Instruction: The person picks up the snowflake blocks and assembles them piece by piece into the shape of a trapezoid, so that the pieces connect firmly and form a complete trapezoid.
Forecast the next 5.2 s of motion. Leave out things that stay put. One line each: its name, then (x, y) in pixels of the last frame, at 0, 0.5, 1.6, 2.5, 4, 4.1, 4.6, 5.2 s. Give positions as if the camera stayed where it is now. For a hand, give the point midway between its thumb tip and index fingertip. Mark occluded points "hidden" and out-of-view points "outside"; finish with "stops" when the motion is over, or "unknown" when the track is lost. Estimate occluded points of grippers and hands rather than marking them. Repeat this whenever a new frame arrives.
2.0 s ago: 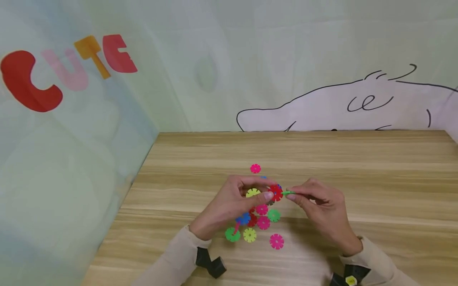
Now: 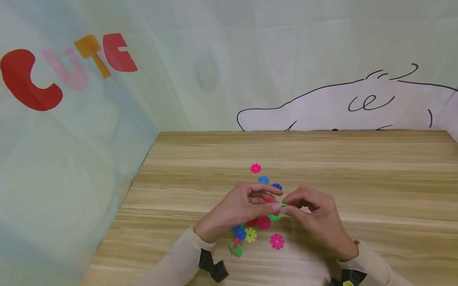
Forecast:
multicolored snowflake block chain: (248, 218) (245, 213) (245, 213) (243, 208) (239, 206) (240, 208) (236, 211) (236, 213)
green snowflake block: (283, 206) (276, 197) (277, 196) (271, 189) (265, 189) (264, 188) hidden hidden
dark blue snowflake block: (277, 188) (277, 188) (280, 192) (283, 187) (272, 186) (270, 184) stops
green snowflake block: (275, 217) (275, 217) (275, 217) (275, 217) (275, 217) (275, 217) (275, 215) (278, 201)
left hand: (272, 198) (265, 193) (265, 191) (261, 185) (259, 185) stops
right hand: (274, 206) (277, 183) (271, 189) (274, 182) (275, 184) (274, 190) (264, 215) (268, 201)

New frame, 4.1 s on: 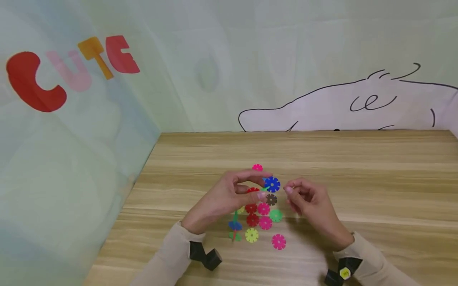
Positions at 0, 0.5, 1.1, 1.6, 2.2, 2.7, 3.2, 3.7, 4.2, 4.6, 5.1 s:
multicolored snowflake block chain: (242, 208) (237, 211) (238, 213) (239, 213) (242, 216) (244, 224) (243, 222) (235, 205) stops
dark blue snowflake block: (272, 184) (269, 183) (269, 186) (270, 186) (271, 188) (271, 195) (273, 192) (259, 174) (256, 170) (257, 170) (258, 172)
green snowflake block: (276, 215) (276, 215) (279, 201) (284, 192) (285, 190) (282, 195) (285, 193) (270, 175) (267, 170) (267, 171) (269, 173)
pink snowflake block: (279, 241) (279, 241) (279, 241) (279, 241) (279, 241) (279, 241) (279, 241) (278, 241) (279, 235) (283, 200) (284, 180)
left hand: (260, 185) (257, 182) (258, 184) (258, 185) (261, 187) (262, 193) (262, 190) (248, 174) stops
right hand: (275, 190) (266, 215) (269, 201) (276, 191) (277, 193) (274, 199) (277, 194) (268, 234) (265, 234) (272, 198) (275, 178)

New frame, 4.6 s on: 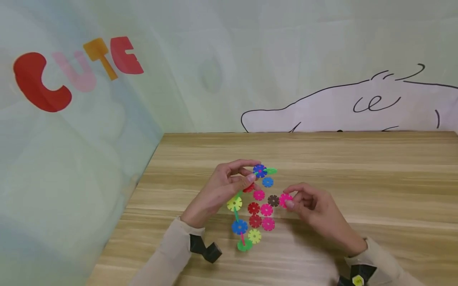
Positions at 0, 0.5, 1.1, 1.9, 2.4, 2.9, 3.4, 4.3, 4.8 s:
multicolored snowflake block chain: (237, 203) (238, 203) (239, 205) (240, 211) (236, 205) (230, 208) (225, 203) stops
dark blue snowflake block: (260, 171) (262, 173) (264, 177) (265, 181) (258, 178) (244, 178) (236, 171) stops
green snowflake block: (271, 171) (273, 173) (275, 177) (275, 181) (269, 179) (256, 178) hidden hidden hidden
pink snowflake block: (286, 200) (288, 181) (286, 179) (285, 182) (281, 181) (266, 178) (258, 172) (254, 167) (255, 169)
light blue snowflake block: (268, 182) (268, 182) (268, 182) (268, 182) (268, 182) (268, 182) (267, 182) (270, 170) (270, 168)
left hand: (249, 170) (251, 172) (253, 176) (253, 181) (254, 174) (251, 173) (244, 167) stops
right hand: (275, 198) (278, 178) (276, 175) (274, 177) (272, 170) (263, 166) (257, 178) (259, 171) (258, 166)

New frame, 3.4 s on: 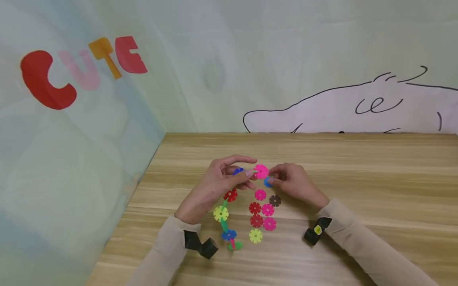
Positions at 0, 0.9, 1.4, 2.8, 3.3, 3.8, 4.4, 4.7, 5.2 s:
multicolored snowflake block chain: (227, 202) (225, 200) (225, 200) (228, 209) (234, 202) (236, 207) stops
dark blue snowflake block: (238, 171) (234, 169) (235, 170) (235, 183) (239, 177) (240, 182) stops
pink snowflake block: (260, 172) (256, 167) (258, 169) (252, 178) (262, 175) (261, 180) stops
light blue snowflake block: (268, 182) (272, 170) (272, 167) (261, 178) (271, 173) stops
brown snowflake block: (276, 201) (276, 201) (276, 201) (276, 201) (276, 201) (276, 201) (276, 201) (277, 200) (280, 188)
left hand: (246, 166) (243, 164) (243, 165) (256, 177) stops
right hand: (259, 178) (261, 171) (261, 166) (255, 177) (263, 172) (269, 176) (266, 197) (267, 199) (270, 186)

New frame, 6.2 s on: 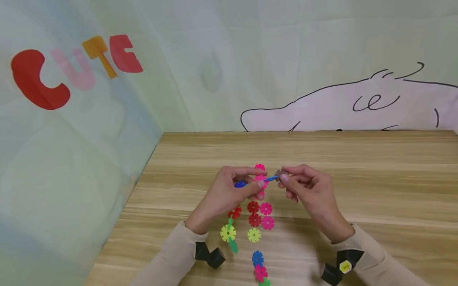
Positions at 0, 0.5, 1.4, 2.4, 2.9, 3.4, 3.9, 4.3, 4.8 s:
multicolored snowflake block chain: (235, 211) (234, 212) (232, 211) (222, 203) (224, 204) (235, 207) (248, 208) (245, 206) (235, 199)
green snowflake block: hidden hidden (232, 217) (222, 208) (225, 211) (239, 215) (254, 215) (250, 212) (240, 205)
dark blue snowflake block: (240, 184) (239, 186) (232, 205) (221, 196) (223, 199) (233, 203) (245, 206) (242, 203) (232, 197)
green snowflake block: hidden hidden hidden (229, 187) (230, 188) (236, 192) (246, 194) (244, 192) (233, 186)
pink snowflake block: (261, 183) (259, 184) (250, 193) (237, 183) (238, 183) (241, 182) (247, 184) (245, 182) (235, 175)
brown snowflake block: (281, 176) (278, 180) (264, 176) (249, 165) (249, 165) (247, 165) (248, 164) (248, 163) (237, 158)
pink snowflake block: (260, 168) (260, 168) hidden (262, 169) (265, 170) (259, 172) (258, 169) (256, 168) (244, 165)
left hand: (257, 180) (257, 181) (254, 174) (240, 162) (240, 162) (239, 163) (241, 166) (240, 164) (230, 156)
right hand: (273, 173) (268, 178) (265, 175) (252, 170) (255, 171) (250, 175) (247, 174) (244, 173) (251, 176)

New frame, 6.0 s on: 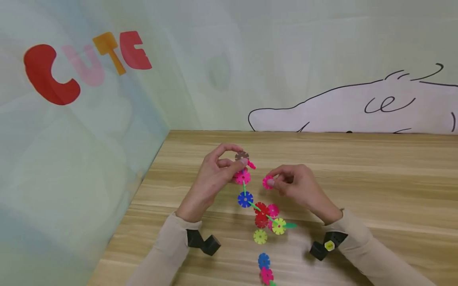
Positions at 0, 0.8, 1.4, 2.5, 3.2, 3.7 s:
multicolored snowflake block chain: (248, 201) (252, 206) (252, 207) (252, 206) (239, 206) (236, 201)
green snowflake block: (254, 207) (258, 212) (258, 213) (258, 212) (243, 210) (238, 204)
dark blue snowflake block: (245, 199) (250, 206) (250, 206) (250, 206) (236, 203) (232, 198)
green snowflake block: (244, 188) (250, 194) (250, 194) (250, 194) (235, 193) (232, 188)
pink snowflake block: (243, 177) (248, 183) (249, 183) (248, 184) (236, 184) (232, 180)
brown snowflake block: (242, 158) (248, 163) (249, 163) (247, 165) (237, 169) (232, 164)
pink snowflake block: (251, 164) (257, 170) (258, 171) (256, 172) (241, 174) (236, 168)
pink snowflake block: (269, 182) (267, 180) (267, 180) (261, 178) (247, 179) (242, 175)
left hand: (236, 156) (242, 160) (244, 161) (241, 162) (229, 168) (223, 164)
right hand: (260, 182) (257, 177) (258, 176) (262, 188) (261, 206) (262, 249)

